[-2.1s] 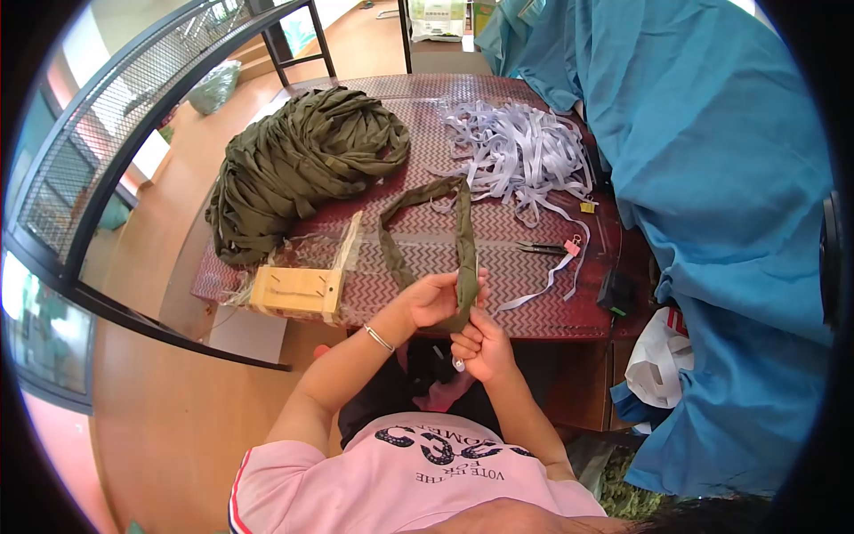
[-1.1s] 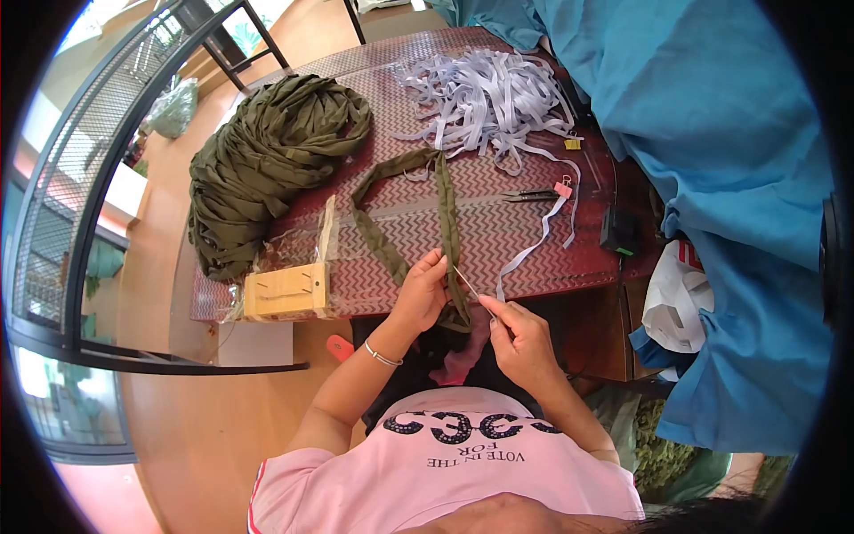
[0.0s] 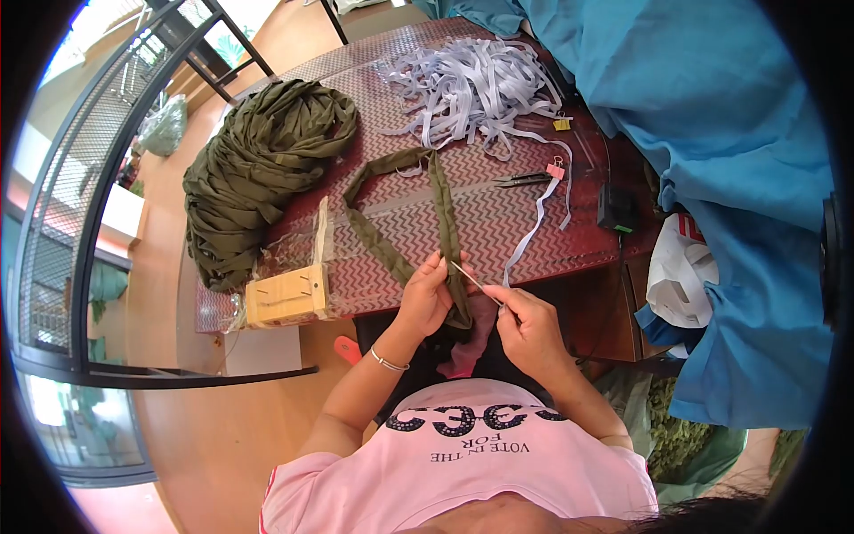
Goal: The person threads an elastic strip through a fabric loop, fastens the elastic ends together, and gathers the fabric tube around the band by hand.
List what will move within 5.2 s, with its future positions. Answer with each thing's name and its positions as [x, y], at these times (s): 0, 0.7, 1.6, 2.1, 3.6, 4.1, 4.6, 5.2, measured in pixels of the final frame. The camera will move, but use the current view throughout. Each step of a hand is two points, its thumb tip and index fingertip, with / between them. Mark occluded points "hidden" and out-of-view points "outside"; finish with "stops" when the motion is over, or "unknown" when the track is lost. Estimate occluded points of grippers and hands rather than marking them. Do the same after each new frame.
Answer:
olive green fabric loop: [444, 224] [447, 230] [448, 254] [441, 248] [488, 403] [492, 404] [481, 388] [504, 387]
white elastic strip: [526, 239] [528, 242] [522, 235] [518, 239] [568, 382] [569, 365] [554, 367] [584, 348]
left hand: [444, 258]/[460, 254] [447, 260]/[463, 255] [500, 331]/[490, 329] [457, 274]/[472, 276] [470, 391]/[479, 384] [480, 385]/[488, 375] [463, 376]/[470, 372] [492, 375]/[497, 366]
right hand: [506, 308]/[492, 288] [505, 315]/[492, 293] [491, 286]/[479, 267] [479, 307]/[476, 290] [557, 419]/[553, 414] [524, 421]/[526, 415] [549, 416]/[552, 417] [533, 405]/[534, 401]

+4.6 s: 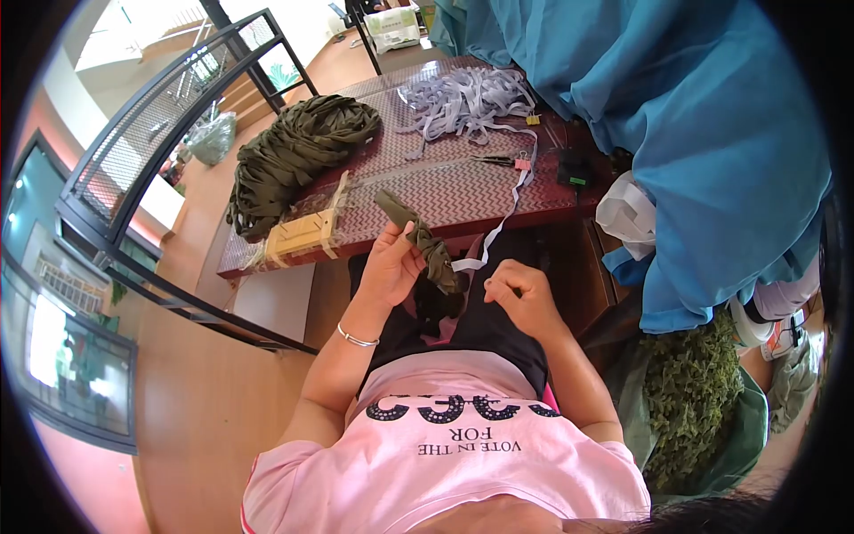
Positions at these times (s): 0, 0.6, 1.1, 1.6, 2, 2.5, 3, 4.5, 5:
olive green fabric loop: [424, 243] [444, 248] [462, 262] [450, 254] [443, 252] [435, 249] [436, 242] [423, 255] [422, 276]
white elastic strip: [490, 238] [513, 219] [546, 227] [515, 220] [508, 219] [483, 228] [486, 216] [491, 249] [474, 249]
pink binder clip: [522, 164] [522, 164] [522, 164] [522, 164] [522, 164] [522, 164] [522, 164] [498, 202] [487, 206]
left hand: [409, 226]/[414, 221] [434, 236]/[439, 230] [449, 243]/[453, 232] [431, 232]/[434, 230] [437, 240]/[439, 239] [414, 225]/[414, 223] [408, 218]/[410, 217] [365, 207]/[385, 201] [452, 288]/[456, 292]
right hand: [490, 288]/[495, 295] [475, 276]/[474, 270] [489, 285]/[497, 279] [488, 270]/[493, 266] [473, 275]/[474, 266] [482, 268]/[484, 265] [441, 285]/[441, 291] [479, 289]/[469, 281] [464, 295]/[461, 290]

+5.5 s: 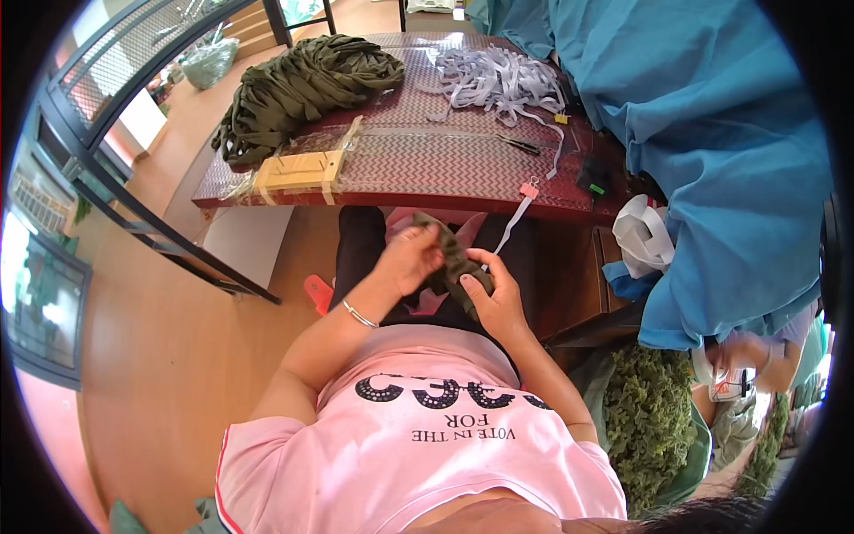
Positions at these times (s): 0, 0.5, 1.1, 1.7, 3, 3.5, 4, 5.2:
olive green fabric loop: [454, 262] [443, 254] [461, 253] [471, 262] hidden [456, 145] [450, 140] [443, 113]
white elastic strip: [508, 230] [524, 248] [523, 271] hidden hidden [440, 115] [436, 114] [448, 89]
pink binder clip: [528, 191] [535, 202] [539, 298] hidden hidden hidden [429, 56] [429, 56]
left hand: [433, 224]/[438, 231] [396, 189]/[398, 197] [444, 229]/[448, 236] [429, 220]/[421, 231] unknown
right hand: [467, 276]/[470, 260] [500, 286]/[512, 258] [462, 273]/[467, 236] [492, 273]/[488, 258] unknown

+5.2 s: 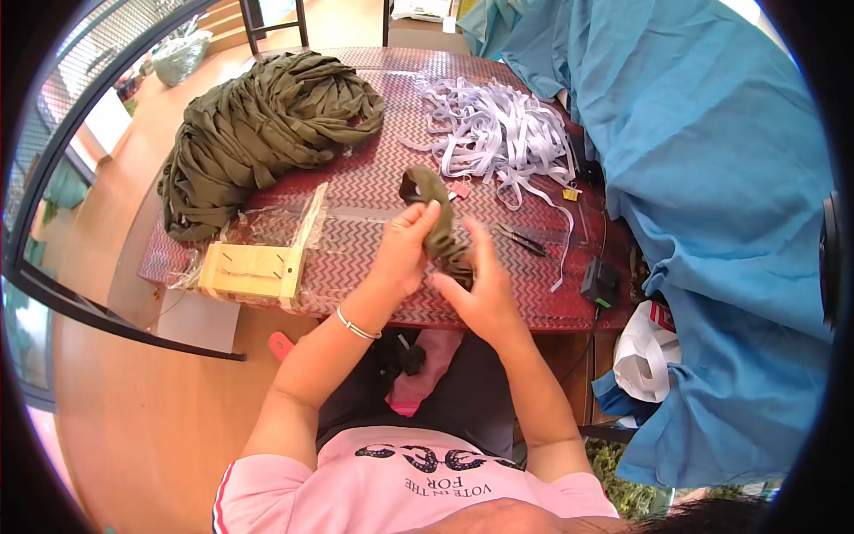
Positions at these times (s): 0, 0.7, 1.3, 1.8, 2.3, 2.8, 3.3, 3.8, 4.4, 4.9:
olive green fabric loop: [442, 235] [438, 254] [447, 280] [431, 265] [427, 274] [449, 300] [458, 321] [457, 322] [456, 326] [459, 333]
white elastic strip: [451, 196] [441, 219] [439, 222] [429, 222] [430, 233] [433, 237] [422, 254] [421, 254] [419, 258] [437, 277]
pink binder clip: [460, 188] [460, 188] [460, 188] [460, 188] [460, 188] [460, 188] [460, 188] [460, 188] [460, 188] [416, 257]
left hand: [419, 195]/[425, 204] [446, 274]/[450, 287] [431, 282]/[447, 285] [374, 220]/[388, 224] [410, 267]/[426, 272] [442, 305]/[449, 320] [420, 272]/[452, 272] [454, 304]/[463, 282] [448, 298]/[457, 285] [428, 307]/[429, 301]
right hand: [447, 283]/[460, 249] [452, 291]/[461, 260] [460, 319]/[459, 315] [489, 310]/[503, 287] [450, 324]/[451, 286] [473, 327]/[464, 314] [487, 336]/[476, 323] [473, 334]/[473, 311] [474, 338]/[468, 316] [479, 342]/[472, 318]

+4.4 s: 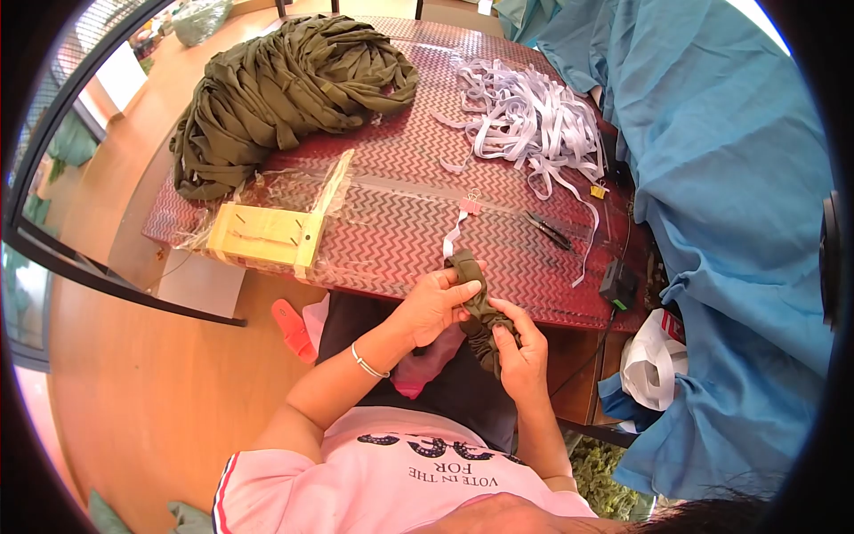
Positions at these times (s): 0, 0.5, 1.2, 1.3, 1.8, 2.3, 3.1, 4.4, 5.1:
olive green fabric loop: [482, 312] [485, 320] [479, 330] [478, 332] [494, 317] [489, 304] [506, 317] [499, 328] [480, 331]
long metal threading needle: hidden hidden hidden hidden hidden [509, 290] [586, 288] [567, 306] [589, 297]
white elastic strip: [451, 238] [468, 260] [463, 270] [459, 271] [477, 264] [488, 279] [514, 294] [527, 319] [508, 321]
pink binder clip: [470, 206] [468, 238] [460, 264] [455, 261] [468, 263] [500, 272] [537, 290] [558, 310] [553, 315]
left hand: [477, 283]/[486, 270] [456, 290]/[456, 284] [456, 267]/[469, 272] [452, 266]/[464, 268] [481, 294]/[487, 286] [488, 314]/[492, 299] [466, 346]/[462, 329] [502, 340]/[515, 306] [485, 316]/[492, 310]
right hand: [499, 327]/[495, 303] [504, 331]/[500, 306] [513, 338]/[499, 313] [510, 341]/[497, 316] [495, 321]/[506, 308] [524, 294]/[509, 291] [592, 276]/[578, 286] [587, 297]/[568, 305] [635, 284]/[617, 289]

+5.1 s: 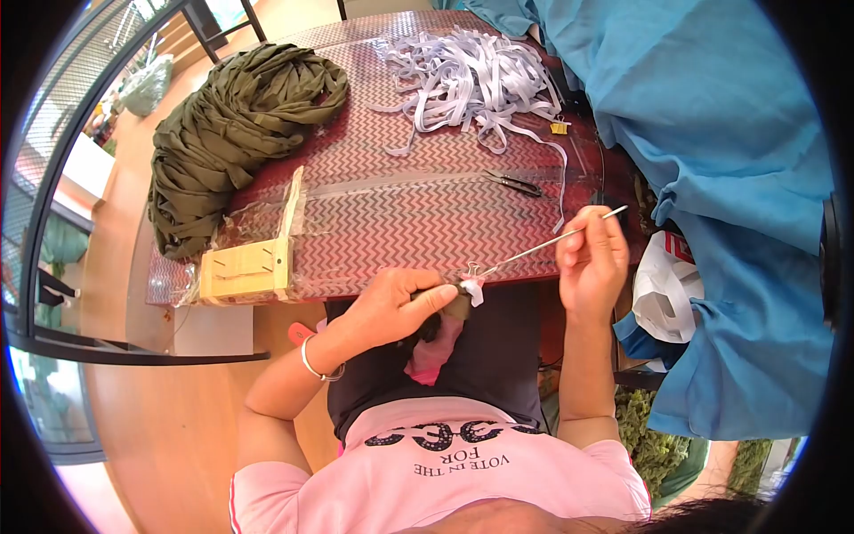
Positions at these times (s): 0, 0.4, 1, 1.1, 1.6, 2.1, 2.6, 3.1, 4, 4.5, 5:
olive green fabric loop: [446, 307] [429, 304] [422, 307] [422, 306] [424, 311] [422, 311] [419, 321] [419, 327] [428, 317] [428, 321] [429, 327]
long metal threading needle: [551, 242] [528, 236] [483, 224] [465, 224] [461, 255] [456, 289] [450, 325] [462, 336] [468, 316] [460, 334] [456, 341]
white elastic strip: [472, 290] [458, 301] [445, 276] [445, 277] [456, 264] [457, 247] [453, 274] [447, 305] [456, 291] [462, 313] [463, 313]
pink binder clip: [476, 278] [468, 284] [455, 295] [454, 297] hidden hidden hidden [451, 330] [460, 310] [463, 319] [467, 330]
left hand: [445, 291]/[455, 282] [450, 291]/[450, 292] [435, 261]/[431, 256] [434, 258]/[430, 255] [444, 267]/[440, 264] [438, 266]/[438, 266] [427, 268]/[437, 259] [430, 277]/[441, 282] [443, 271]/[450, 278] unknown
right hand: [601, 214]/[581, 225] [571, 206]/[555, 219] [550, 200]/[550, 193] [544, 204]/[548, 194] [463, 258]/[465, 255] [473, 227]/[474, 219] [425, 254]/[421, 247] [442, 268]/[434, 265] [453, 260]/[447, 257] [464, 272]/[456, 275] [465, 272]/[459, 276]

